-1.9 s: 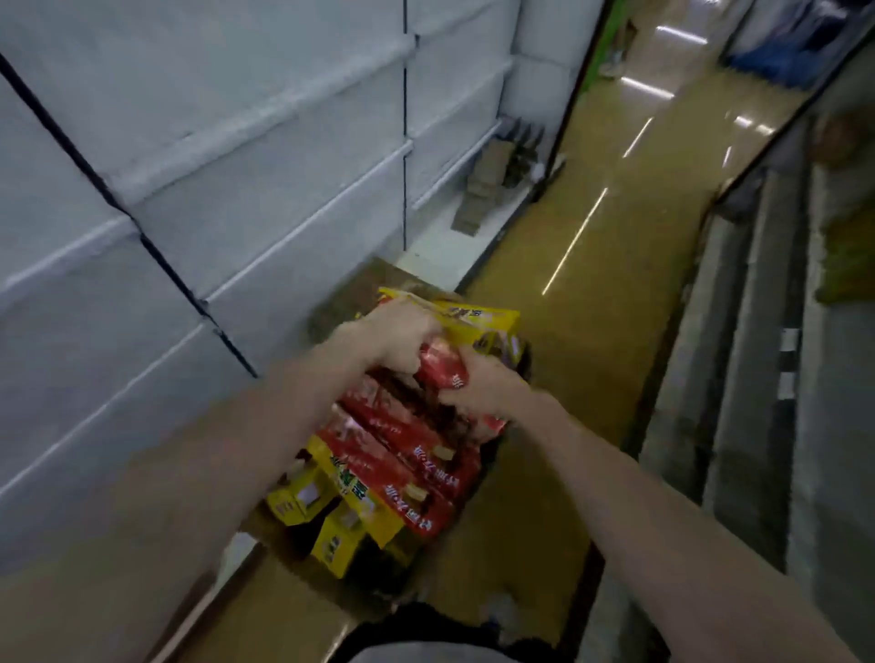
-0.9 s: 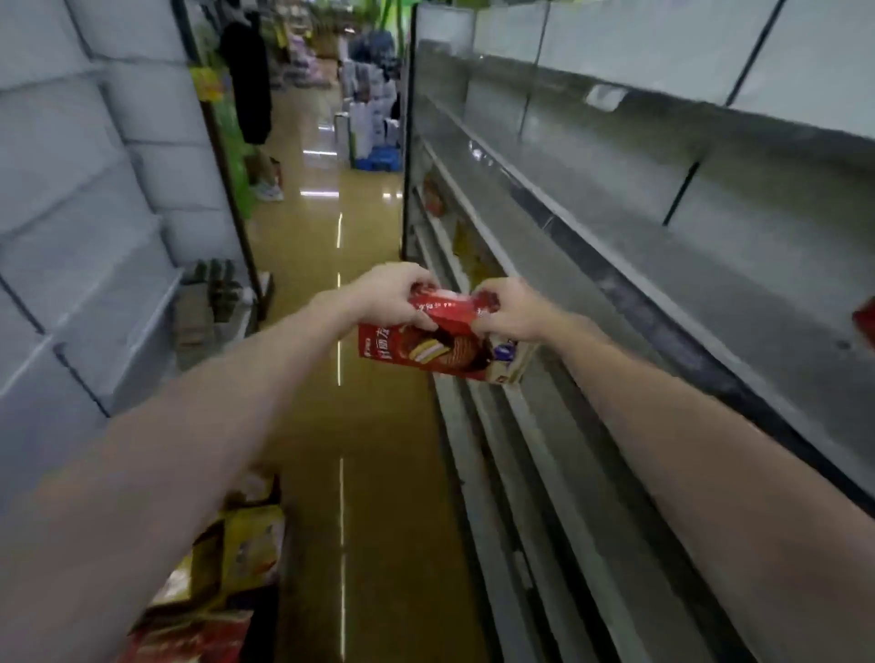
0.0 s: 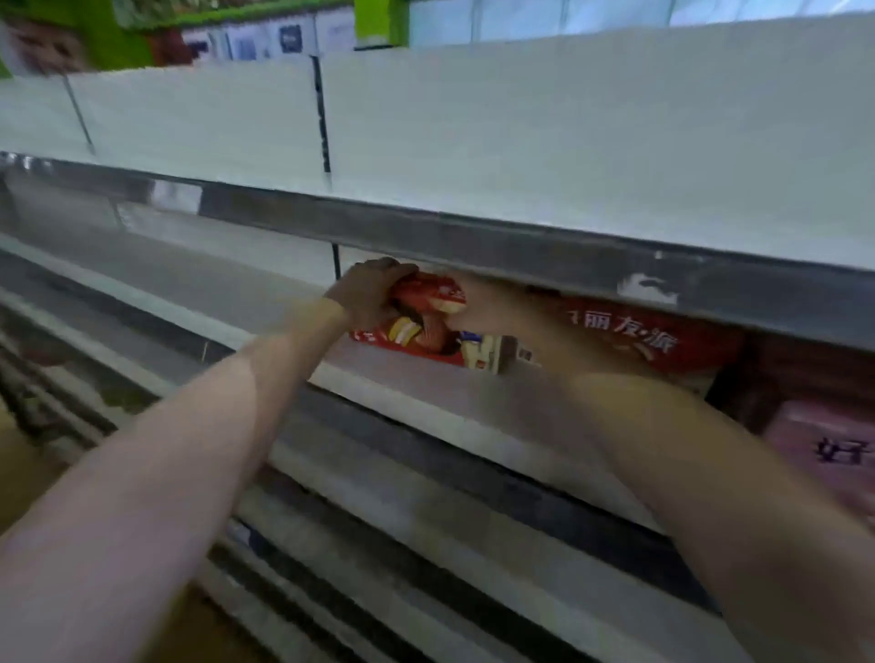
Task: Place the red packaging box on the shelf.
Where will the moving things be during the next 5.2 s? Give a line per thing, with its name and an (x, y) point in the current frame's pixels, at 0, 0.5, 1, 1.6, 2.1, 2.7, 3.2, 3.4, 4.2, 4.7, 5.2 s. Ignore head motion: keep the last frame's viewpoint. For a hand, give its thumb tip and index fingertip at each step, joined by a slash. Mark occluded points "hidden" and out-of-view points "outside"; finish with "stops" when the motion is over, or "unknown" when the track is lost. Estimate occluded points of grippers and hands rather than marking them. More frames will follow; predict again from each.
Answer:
red Choco Pie box: (427, 324) (408, 322) (363, 313) (352, 328) (359, 326) (379, 333) (481, 349) (524, 358) (577, 352) stops
left hand: (410, 314)/(409, 279) (416, 304)/(427, 278) (387, 274)/(379, 273) (356, 283)/(365, 292) (371, 296)/(392, 263) (385, 317)/(406, 280) (482, 322)/(498, 287) (526, 333)/(539, 298) (579, 354)/(589, 290) (584, 358)/(592, 299) (532, 337)/(555, 293)
right hand: (447, 322)/(441, 284) (439, 307)/(448, 270) (414, 272)/(438, 277) (371, 273)/(390, 284) (355, 303)/(373, 297) (414, 300)/(402, 282) (534, 334)/(525, 305) (574, 348)/(581, 317) (607, 374)/(633, 297) (610, 374)/(638, 303) (577, 361)/(620, 307)

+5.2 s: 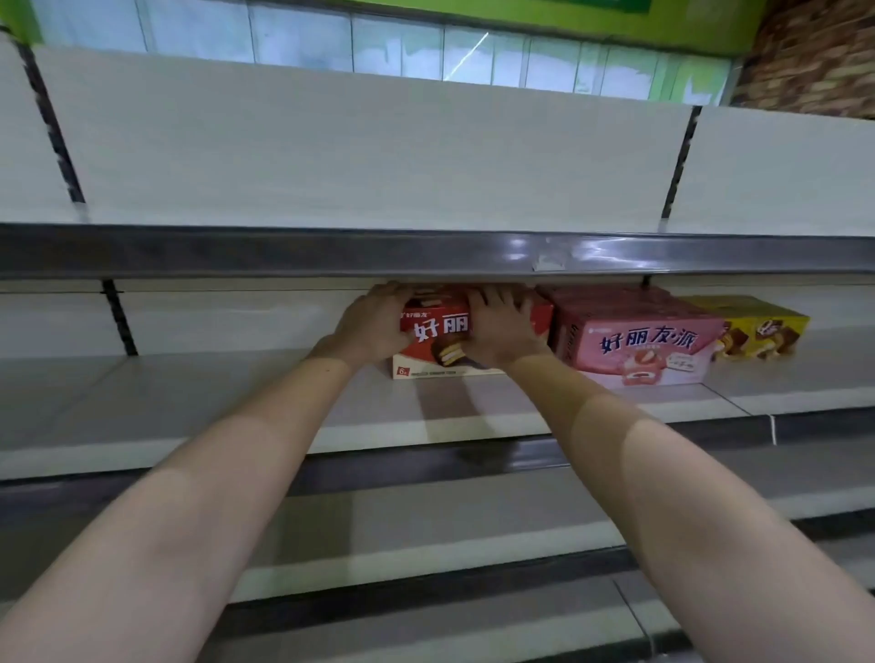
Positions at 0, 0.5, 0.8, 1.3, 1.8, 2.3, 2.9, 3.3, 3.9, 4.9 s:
red Choco Pie box: (468, 335) (360, 343) stops
left hand: (418, 333)/(422, 293) (187, 382)/(192, 368) outside unknown
right hand: (455, 342)/(469, 292) (241, 375)/(230, 369) outside outside unknown

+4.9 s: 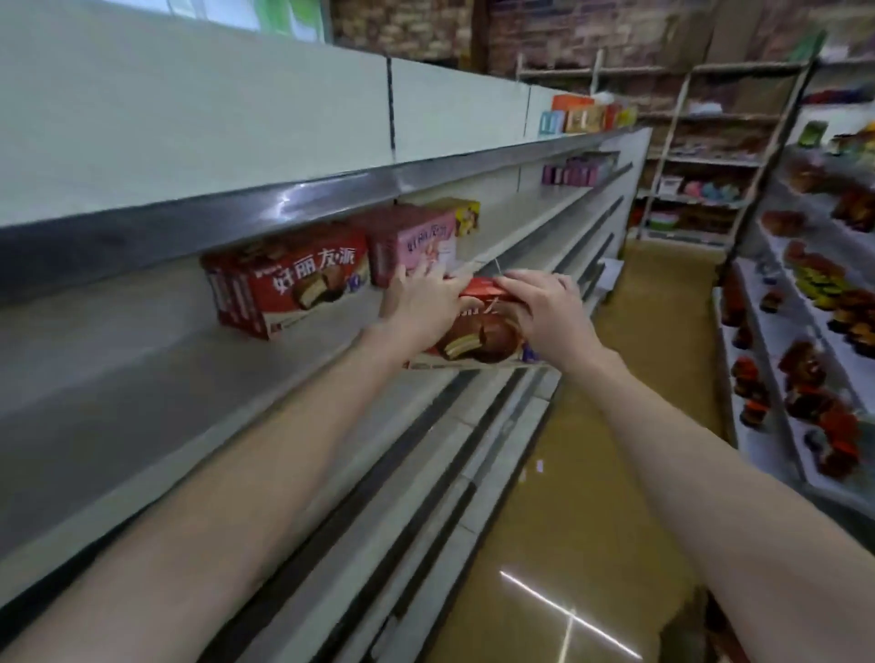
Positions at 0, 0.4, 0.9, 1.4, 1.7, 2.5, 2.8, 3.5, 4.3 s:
red Choco Pie box: (474, 328) (381, 289) (354, 292) (364, 275) (365, 271) (355, 276) stops
left hand: (476, 296)/(467, 270) (374, 260)/(350, 234) (317, 309)/(309, 255) (329, 291)/(317, 247) (324, 290)/(314, 247) (395, 265)/(393, 250) (493, 293)/(494, 291) (699, 510)/(701, 512) outside/(806, 636)
right hand: (505, 303)/(499, 280) (391, 264)/(386, 244) (371, 321)/(349, 259) (368, 302)/(349, 246) (360, 286)/(342, 237) (423, 265)/(414, 247) (509, 290)/(508, 287) (748, 580)/(749, 575) outside/(846, 660)

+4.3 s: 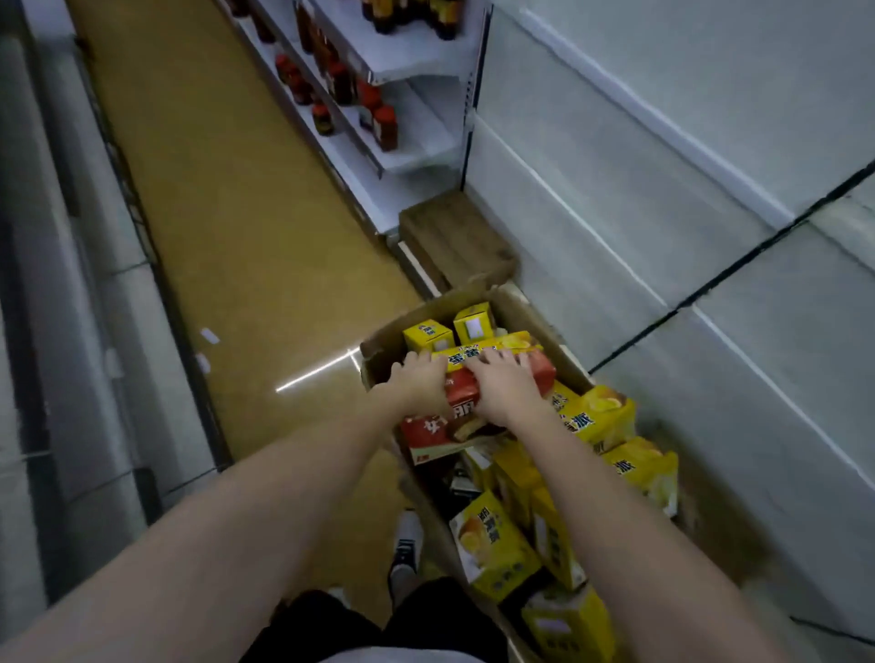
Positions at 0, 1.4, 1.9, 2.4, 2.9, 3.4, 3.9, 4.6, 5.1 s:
red Choco Pie box: (472, 405) outside hidden hidden hidden hidden hidden hidden hidden
left hand: (454, 414)/(440, 366) outside unknown
right hand: (474, 407)/(466, 362) outside unknown

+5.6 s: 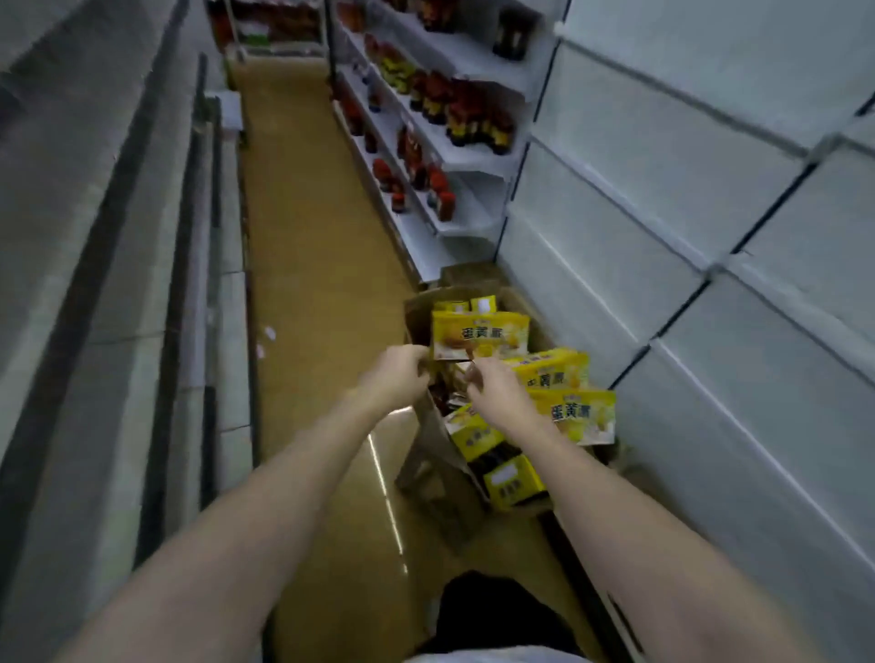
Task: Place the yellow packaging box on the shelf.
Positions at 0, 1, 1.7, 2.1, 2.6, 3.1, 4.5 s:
yellow custard pie box: (563, 416) (577, 406) (591, 387) (507, 471) outside hidden hidden
left hand: (422, 375)/(429, 376) (540, 420)/(513, 384) (555, 393)/(523, 357) (453, 493)/(396, 450) outside unknown
right hand: (473, 386)/(468, 384) (553, 421)/(539, 381) (561, 402)/(539, 354) (489, 464)/(453, 399) outside/(78, 650) unknown

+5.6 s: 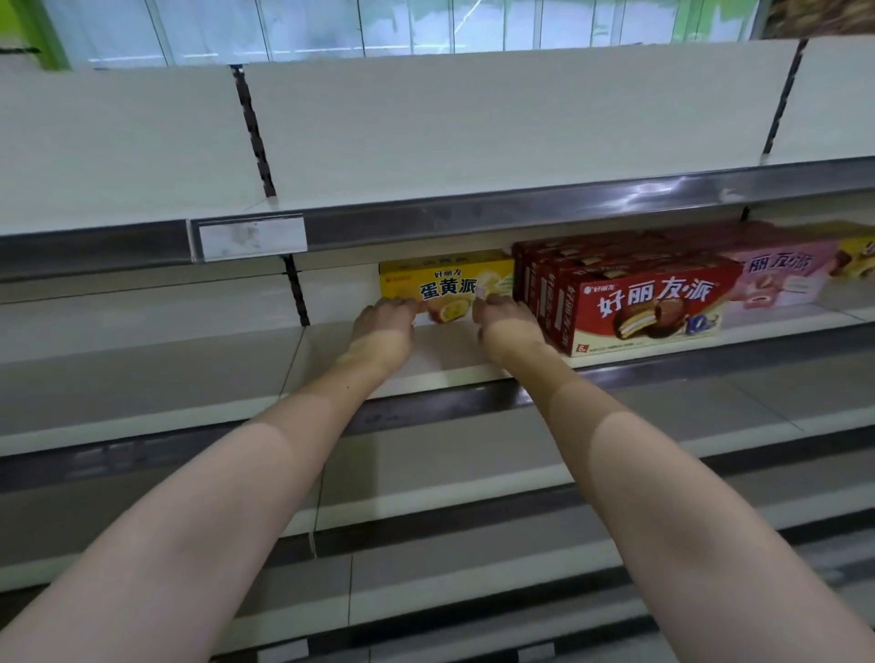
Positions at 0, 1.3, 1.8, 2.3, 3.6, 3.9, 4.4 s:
left hand: (404, 320)/(416, 305) outside unknown

